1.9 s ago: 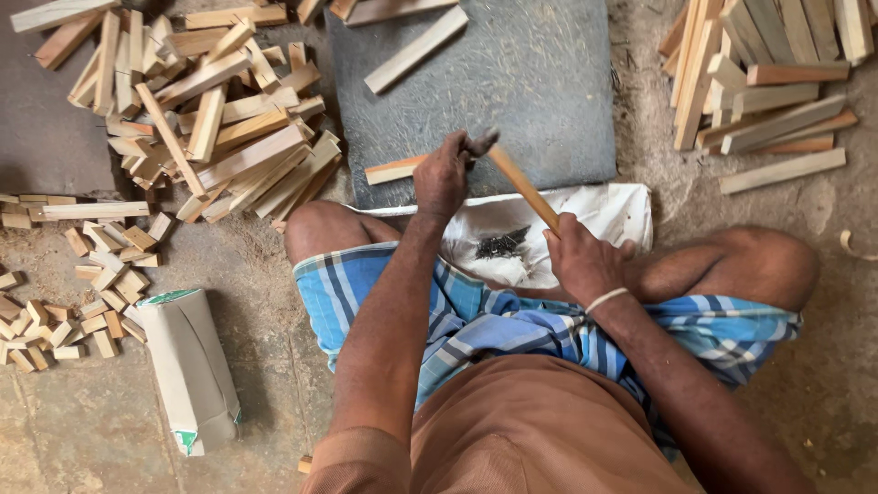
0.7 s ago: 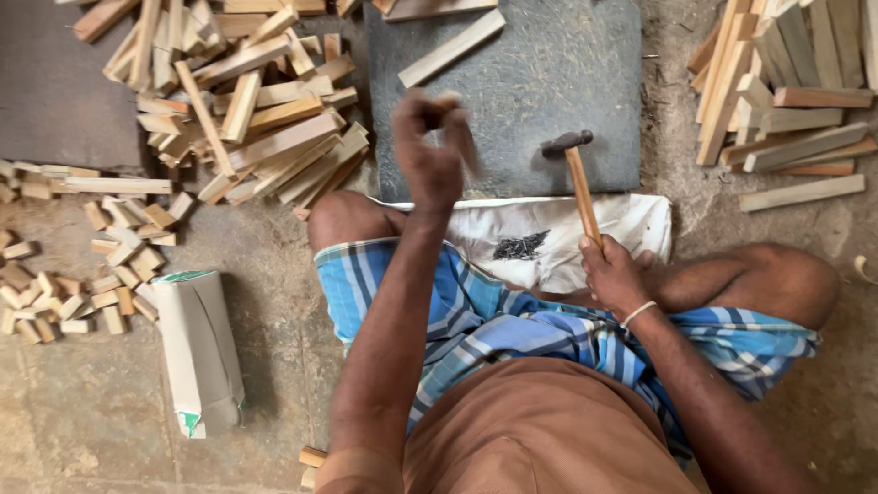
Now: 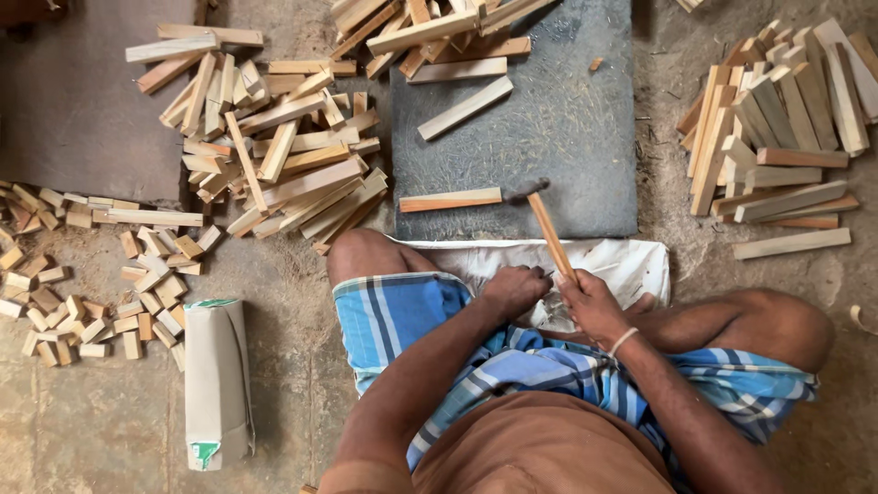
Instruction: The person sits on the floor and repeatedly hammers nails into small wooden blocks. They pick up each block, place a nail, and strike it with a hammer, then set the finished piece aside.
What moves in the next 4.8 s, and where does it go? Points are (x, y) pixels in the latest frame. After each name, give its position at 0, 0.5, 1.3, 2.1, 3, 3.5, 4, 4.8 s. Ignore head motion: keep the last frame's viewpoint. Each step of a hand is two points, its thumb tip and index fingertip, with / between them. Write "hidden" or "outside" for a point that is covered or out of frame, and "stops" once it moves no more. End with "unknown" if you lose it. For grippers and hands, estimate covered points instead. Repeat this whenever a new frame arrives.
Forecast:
hammer with wooden handle: (550, 236) (569, 244) (542, 230) (588, 238) (569, 243) (567, 225) (537, 230) (558, 240)
orange-streaked wooden block: (450, 200) (450, 200) (443, 206) (392, 193) hidden hidden hidden (174, 122)
pale wooden block: (465, 108) (465, 108) (465, 108) (465, 108) (486, 157) hidden hidden (435, 201)
left hand: (533, 294)/(538, 291) (516, 249)/(519, 237) (498, 201)/(494, 180) (433, 189)/(457, 168) (470, 144)/(466, 140) unknown
right hand: (559, 279)/(562, 294) (568, 288)/(574, 304) (563, 276)/(579, 265) (595, 290)/(603, 275) (565, 285)/(578, 275) (561, 263)/(565, 259) (541, 279)/(543, 279) (559, 287)/(555, 283)

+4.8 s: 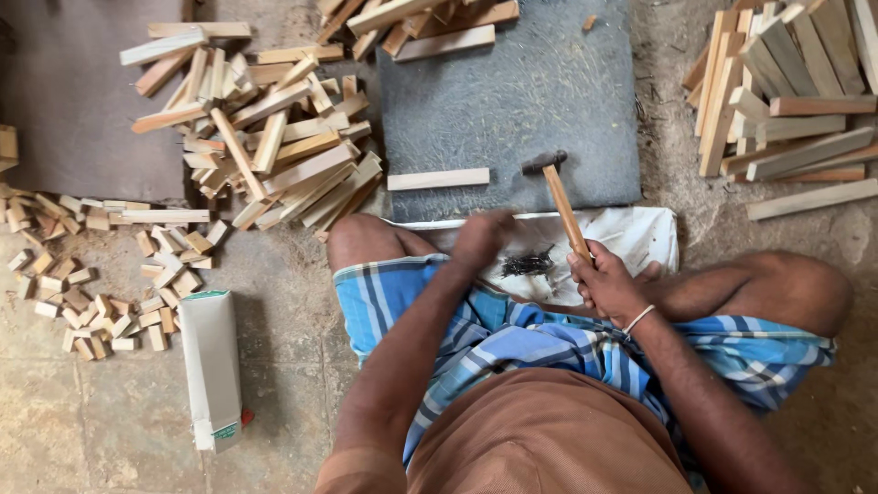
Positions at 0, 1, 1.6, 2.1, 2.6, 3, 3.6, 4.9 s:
hammer with wooden handle: (565, 210) (552, 203) (577, 198) (575, 205) (575, 217) (571, 217) (568, 207) (627, 195)
pale wooden block: (438, 178) (436, 184) (442, 182) (474, 176) (450, 181) (450, 181) (442, 187) (272, 149)
left hand: (508, 231)/(517, 213) (493, 185)/(485, 155) (490, 167)/(490, 143) (484, 198)/(472, 189) (536, 265)/(542, 260) (523, 243)/(529, 230) (500, 179)/(495, 153) (356, 152)/(357, 124)
right hand: (568, 257)/(565, 254) (571, 255)/(582, 232) (587, 254)/(599, 247) (585, 255)/(580, 265) (579, 262)/(582, 277) (573, 263)/(575, 275) (578, 261)/(591, 249) (668, 249)/(667, 214)

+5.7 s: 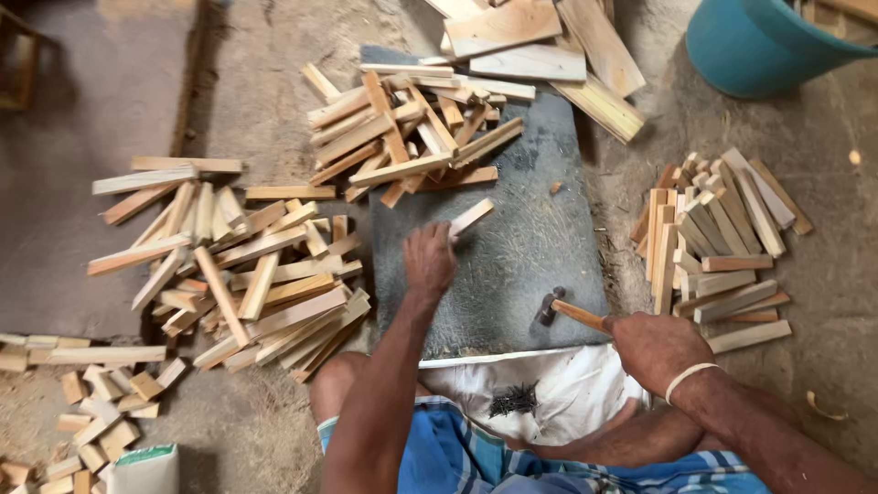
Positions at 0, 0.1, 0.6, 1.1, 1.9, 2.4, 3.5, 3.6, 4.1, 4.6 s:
hammer with wooden handle: (583, 317) (583, 312) (576, 300) (578, 308) (519, 334) (531, 328) (532, 325) (533, 326) (538, 336) (535, 337)
pale pinkish wooden block: (462, 222) (465, 241) (472, 324) (451, 357) (451, 357) (451, 357) (451, 357) (451, 357) (451, 357) (438, 355)
left hand: (455, 238)/(450, 227) (459, 241)/(461, 234) (448, 302)/(446, 293) (517, 373)/(519, 365) (504, 371)/(510, 361) (493, 343)/(491, 325) (515, 378)/(511, 364) (500, 361)/(499, 350) (459, 306)/(454, 287) (473, 309)/(466, 288)
right hand: (624, 343)/(609, 329) (622, 336)/(606, 322) (608, 312)/(604, 307) (603, 335)/(597, 323) (530, 379)/(527, 378) (533, 370)/(533, 376) (535, 374)/(535, 374) (540, 374)/(537, 375) (549, 380)/(534, 379) (550, 392)/(559, 376)

